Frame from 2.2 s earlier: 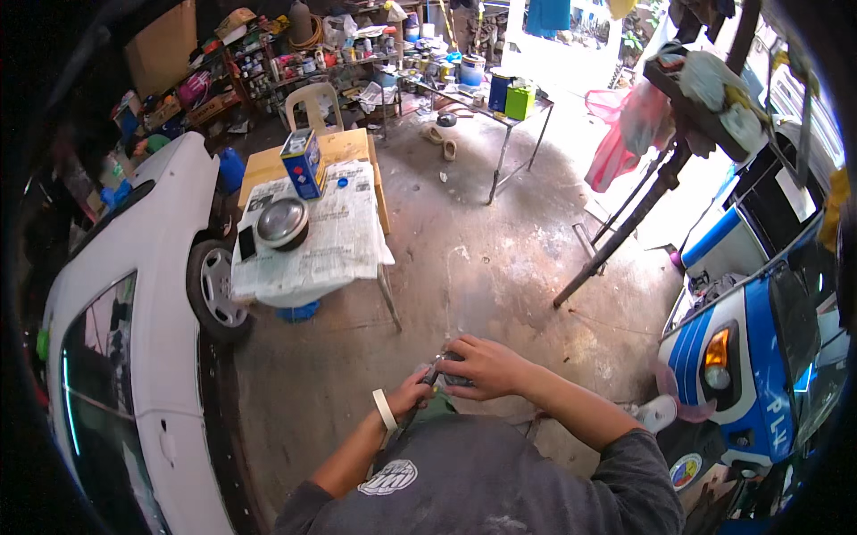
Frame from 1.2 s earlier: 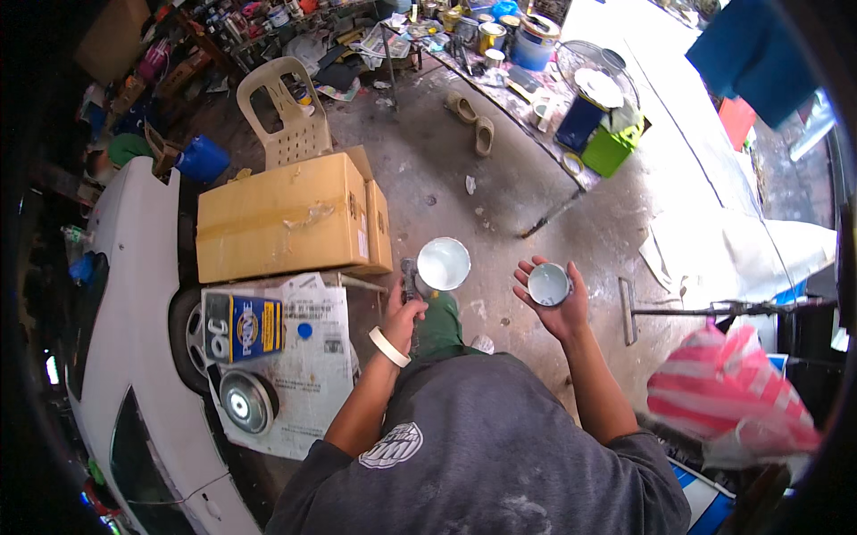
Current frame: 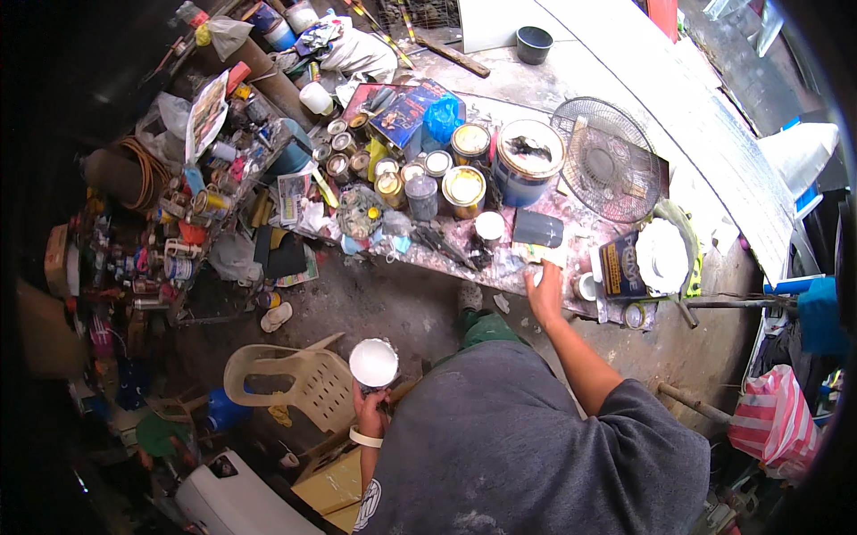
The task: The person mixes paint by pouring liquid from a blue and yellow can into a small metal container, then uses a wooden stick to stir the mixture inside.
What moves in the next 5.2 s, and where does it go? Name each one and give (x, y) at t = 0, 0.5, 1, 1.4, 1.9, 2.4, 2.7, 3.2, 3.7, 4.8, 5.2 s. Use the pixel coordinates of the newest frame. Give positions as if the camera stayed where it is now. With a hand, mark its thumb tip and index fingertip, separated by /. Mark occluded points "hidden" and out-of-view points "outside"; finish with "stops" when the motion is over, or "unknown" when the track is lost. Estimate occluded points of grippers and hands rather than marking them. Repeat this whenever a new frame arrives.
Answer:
spray gun with paint cup: (374, 366) (325, 261) (296, 214) (302, 210) (313, 194) (302, 221) (337, 209) (354, 190) (354, 189) (363, 178) (363, 178)
small can of white paint: (489, 227) (493, 227) (503, 222) (496, 235) (509, 231) (497, 228) stops
left hand: (383, 393)/(369, 368) (329, 320)/(327, 301) (289, 272)/(296, 251) (295, 255)/(306, 233) (322, 235)/(331, 214) (308, 257)/(316, 234) (333, 232)/(336, 218) (349, 210)/(355, 195) (353, 210)/(351, 196) (330, 218)/(312, 217) (340, 303)/(323, 303)
right hand: (529, 274)/(545, 258) (482, 244)/(524, 234) (488, 230)/(529, 234) (482, 247)/(532, 247) (492, 238)/(553, 246) (486, 235)/(528, 228) (482, 254)/(523, 240) (470, 347)/(483, 352) (465, 329)/(465, 331) (628, 281)/(657, 267) (655, 269)/(675, 255)

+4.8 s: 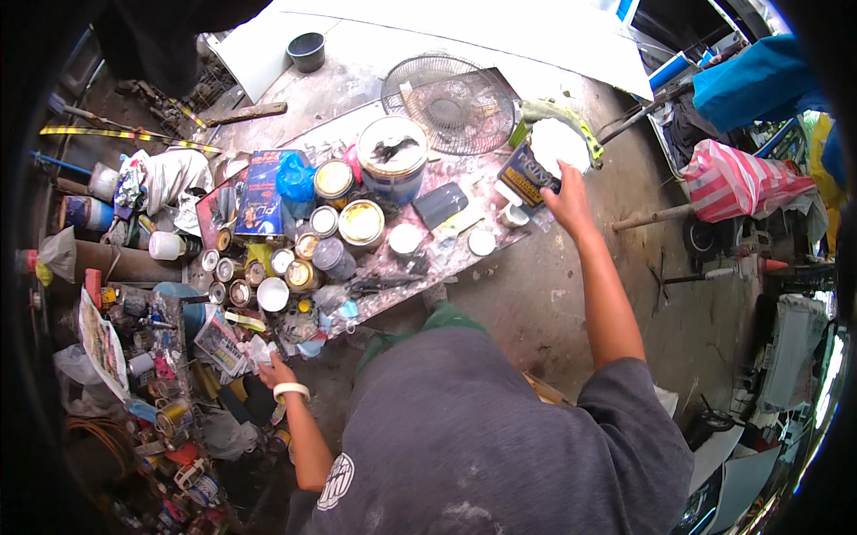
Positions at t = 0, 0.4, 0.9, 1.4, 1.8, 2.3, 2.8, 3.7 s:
small round metal can lid: hidden hidden hidden (534, 206) (511, 256) (474, 251) (520, 212) (517, 200)
flat white-tipped mixing stick: (506, 193) (506, 193) (506, 193) (506, 193) (506, 193) (502, 203) (564, 262) (552, 260)
left hand: (271, 348)/(256, 359) (343, 401)/(330, 413) (365, 396)/(348, 403) (396, 312)/(382, 300) (496, 259)/(492, 251) (476, 267)/(464, 245) (511, 230)/(516, 209) (508, 222)/(512, 209)
right hand: (546, 190)/(560, 162) (555, 162)/(561, 139) (558, 153)/(567, 129) (526, 223)/(531, 194) (505, 277)/(514, 231) (523, 226)/(525, 221) (561, 287)/(561, 287) (538, 279)/(536, 276)

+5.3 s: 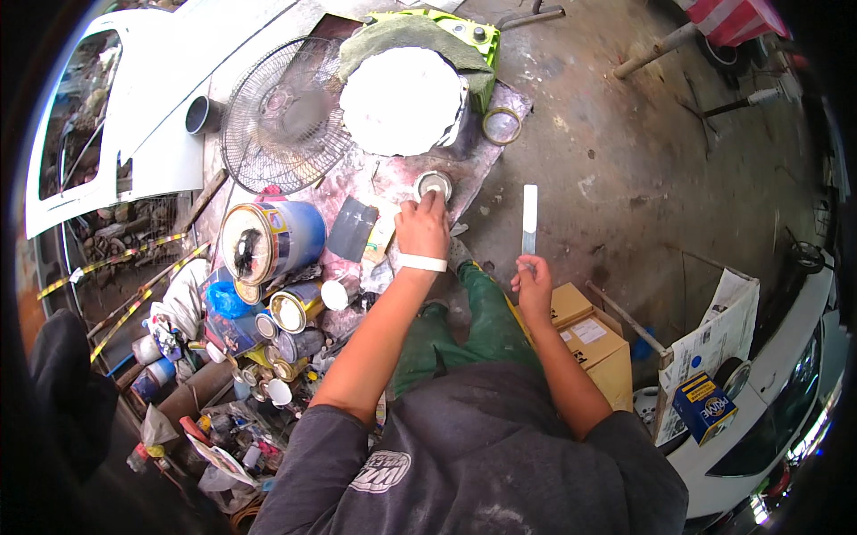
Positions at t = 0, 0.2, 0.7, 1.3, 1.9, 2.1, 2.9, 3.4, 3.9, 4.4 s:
small round metal can lid: hidden hidden hidden (287, 317) (289, 307) (290, 303) (342, 288) (329, 302) (336, 294) (334, 295)
flat white-tipped mixing stick: (529, 226) (528, 229) (466, 150) (368, 103) hidden hidden hidden hidden hidden hidden
left hand: (443, 214)/(441, 195) (446, 219)/(443, 194) (440, 285)/(432, 257) (348, 413)/(362, 392) (378, 411)/(376, 400) (386, 412)/(383, 402) (392, 408)/(389, 396) (393, 411)/(391, 400) stops
right hand: (522, 263)/(520, 257) (525, 270)/(531, 264) (485, 185)/(491, 156) (384, 144)/(370, 110) (307, 303)/(285, 304) (307, 299)/(288, 301) (358, 287)/(353, 265) (351, 294)/(346, 278) (355, 288)/(337, 276) (354, 288)/(336, 276)

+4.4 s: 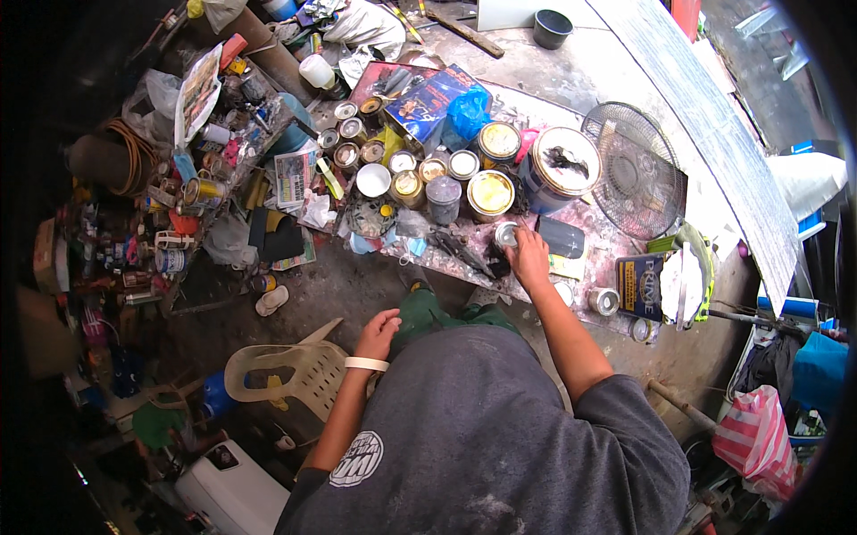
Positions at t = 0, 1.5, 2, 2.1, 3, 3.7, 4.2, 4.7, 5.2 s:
left hand: (395, 320)/(398, 311) (416, 323)/(413, 331) (284, 522)/(285, 532) (226, 525)/(227, 527) (135, 474)/(134, 469) (132, 460)/(117, 453) (270, 342)/(264, 335) (268, 370)/(267, 366) (249, 403)/(248, 406)
right hand: (507, 248)/(516, 230) (510, 288)/(513, 270) (494, 297)/(496, 291) (485, 299)/(487, 291) (423, 302)/(430, 297) (379, 281)/(382, 276) (305, 267)/(308, 260) (290, 247)/(296, 240) (303, 238)/(309, 232)

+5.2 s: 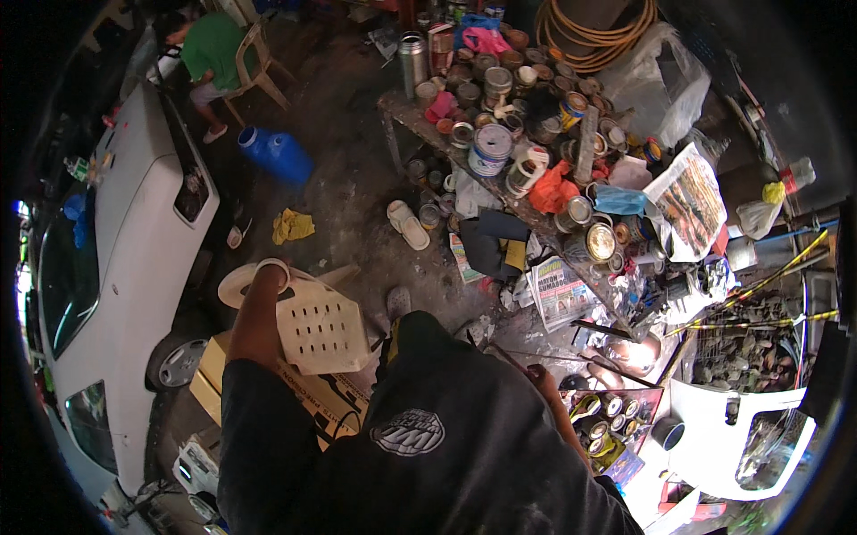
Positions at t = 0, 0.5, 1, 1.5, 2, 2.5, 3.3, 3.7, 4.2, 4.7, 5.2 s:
small blue and yellow can: (429, 209) (429, 209) (429, 209) (429, 209) (429, 209) (426, 202) (427, 200) (400, 198) (418, 199) stops
left hand: (292, 283)/(285, 269) (315, 249)/(312, 230) (371, 266)/(370, 248) (411, 318)/(394, 305) (399, 305)/(393, 301) stops
right hand: (525, 371)/(528, 367) (481, 366)/(485, 361) (479, 356)/(481, 355) (448, 257)/(454, 253) (429, 206)/(429, 198) (430, 205)/(427, 195) (427, 205)/(422, 195) (404, 200)/(403, 183) (419, 206)/(418, 190) (436, 185)/(438, 176) (442, 180)/(443, 164)

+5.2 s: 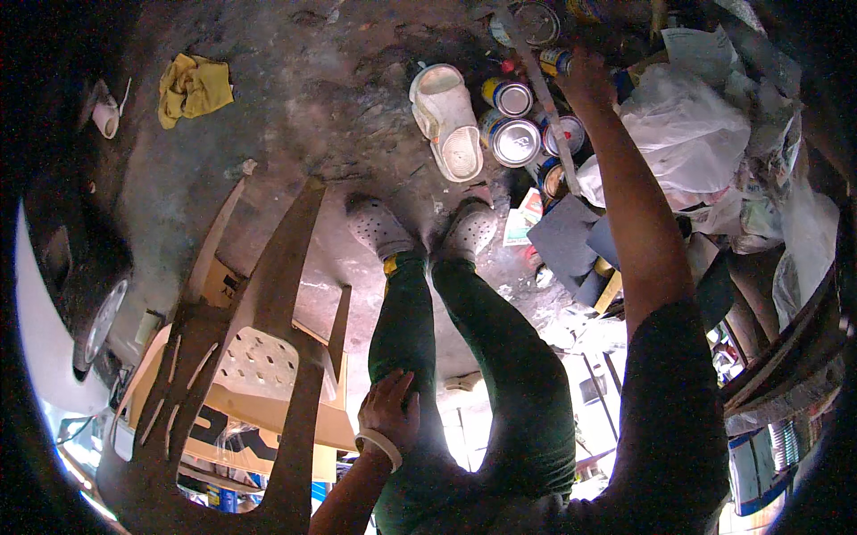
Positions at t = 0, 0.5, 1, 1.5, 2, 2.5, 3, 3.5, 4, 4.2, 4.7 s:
flat white-tipped mixing stick: hidden hidden hidden hidden hidden hidden (434, 523) (442, 530) outside (457, 526) (461, 519)
small blue and yellow can: (560, 62) (535, 203) outside outside outside (496, 527) (470, 516) (484, 514) (491, 511) stops
left hand: (413, 397)/(407, 376) (428, 388)/(405, 359) outside/(531, 533) outside/(499, 522) (486, 534)/(511, 516) (486, 522)/(502, 514) (471, 511)/(484, 506) (477, 511)/(497, 509) (484, 505)/(502, 504) stops
right hand: (557, 72)/(577, 42) (543, 239)/(594, 187) outside outside outside/(514, 520) (437, 520)/(435, 515) (428, 526)/(425, 526) (430, 531)/(429, 529) outside (479, 517)/(475, 515) (484, 511)/(481, 506)

